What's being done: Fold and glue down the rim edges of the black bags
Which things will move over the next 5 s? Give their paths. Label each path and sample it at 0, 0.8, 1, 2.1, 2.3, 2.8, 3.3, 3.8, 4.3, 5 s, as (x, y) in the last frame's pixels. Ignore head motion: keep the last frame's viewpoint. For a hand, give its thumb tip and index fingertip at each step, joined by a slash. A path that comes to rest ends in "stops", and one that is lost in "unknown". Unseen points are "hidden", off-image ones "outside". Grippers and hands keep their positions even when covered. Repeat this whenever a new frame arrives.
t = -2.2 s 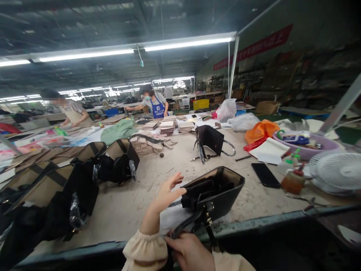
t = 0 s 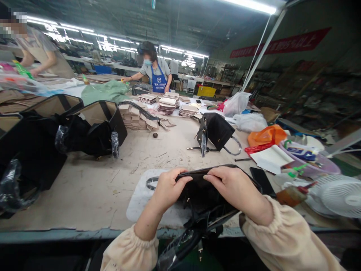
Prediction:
black handbag: (206, 197) (209, 199) (210, 199) (216, 203) (214, 202) (214, 200) (215, 201) (222, 202) stops
left hand: (189, 177)/(190, 174) (188, 176)/(189, 176) (189, 177)/(189, 178) (194, 178)/(194, 176) (194, 178)/(192, 177) (193, 178)/(191, 177) (198, 177)/(194, 179) (207, 169)/(202, 173) stops
right hand: (207, 175)/(209, 181) (207, 171)/(213, 179) (208, 171)/(213, 178) (221, 172)/(223, 178) (223, 171)/(226, 176) (223, 170)/(226, 169) (221, 167)/(222, 169) (240, 173)/(236, 169) (237, 168)/(235, 168) (236, 167)/(236, 169)

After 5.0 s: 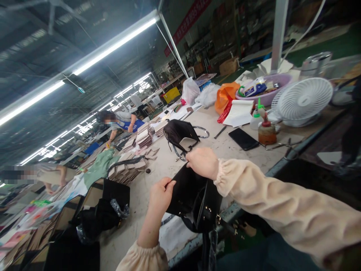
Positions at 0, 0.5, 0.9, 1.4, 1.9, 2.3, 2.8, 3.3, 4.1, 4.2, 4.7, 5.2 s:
black handbag: (195, 197) (195, 197) (195, 197) (195, 194) (196, 195) (197, 193) (197, 193) (197, 193) (200, 190) (200, 190) (190, 194) (186, 209)
left hand: (174, 181)/(174, 187) (174, 186)/(170, 193) (174, 187)/(173, 190) (173, 179)/(174, 179) (178, 177)/(178, 178) (184, 168)/(185, 175) (185, 169)/(186, 174) (186, 168)/(187, 173) (189, 161)/(189, 165) (189, 161)/(190, 165) (160, 187)/(161, 192) (152, 215)/(146, 227)
right hand: (188, 164)/(193, 163) (189, 164)/(192, 163) (188, 163)/(192, 162) (189, 159)/(192, 161) (190, 158)/(193, 161) (196, 158)/(194, 158) (197, 159)/(196, 155) (197, 158)/(199, 159) (210, 190)/(209, 161) (212, 213)/(211, 182) (226, 194)/(209, 160) (200, 181)/(184, 164)

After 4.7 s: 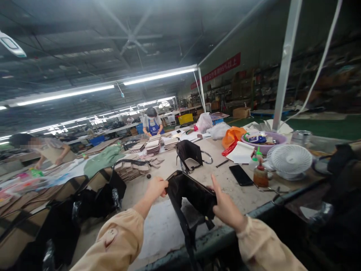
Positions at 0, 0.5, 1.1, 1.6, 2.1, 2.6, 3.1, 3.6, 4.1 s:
black handbag: (191, 199) (183, 211) (187, 202) (187, 203) stops
left hand: (168, 186)/(168, 190) (159, 203)/(152, 210) (181, 189)/(183, 184) (179, 190)/(176, 193) (176, 185)/(176, 189) stops
right hand: (219, 207)/(212, 176) (200, 193)/(191, 175) (193, 189)/(188, 173) (192, 188)/(187, 176) (190, 185)/(188, 180) (190, 183)/(189, 184) (189, 183)/(189, 184) (186, 185)/(185, 184) (186, 183)/(186, 185)

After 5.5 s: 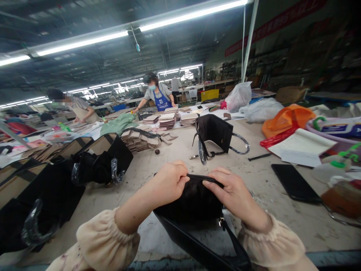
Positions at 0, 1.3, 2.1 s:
right hand: (207, 182)/(207, 187) (208, 180)/(207, 188) (196, 181)/(196, 181)

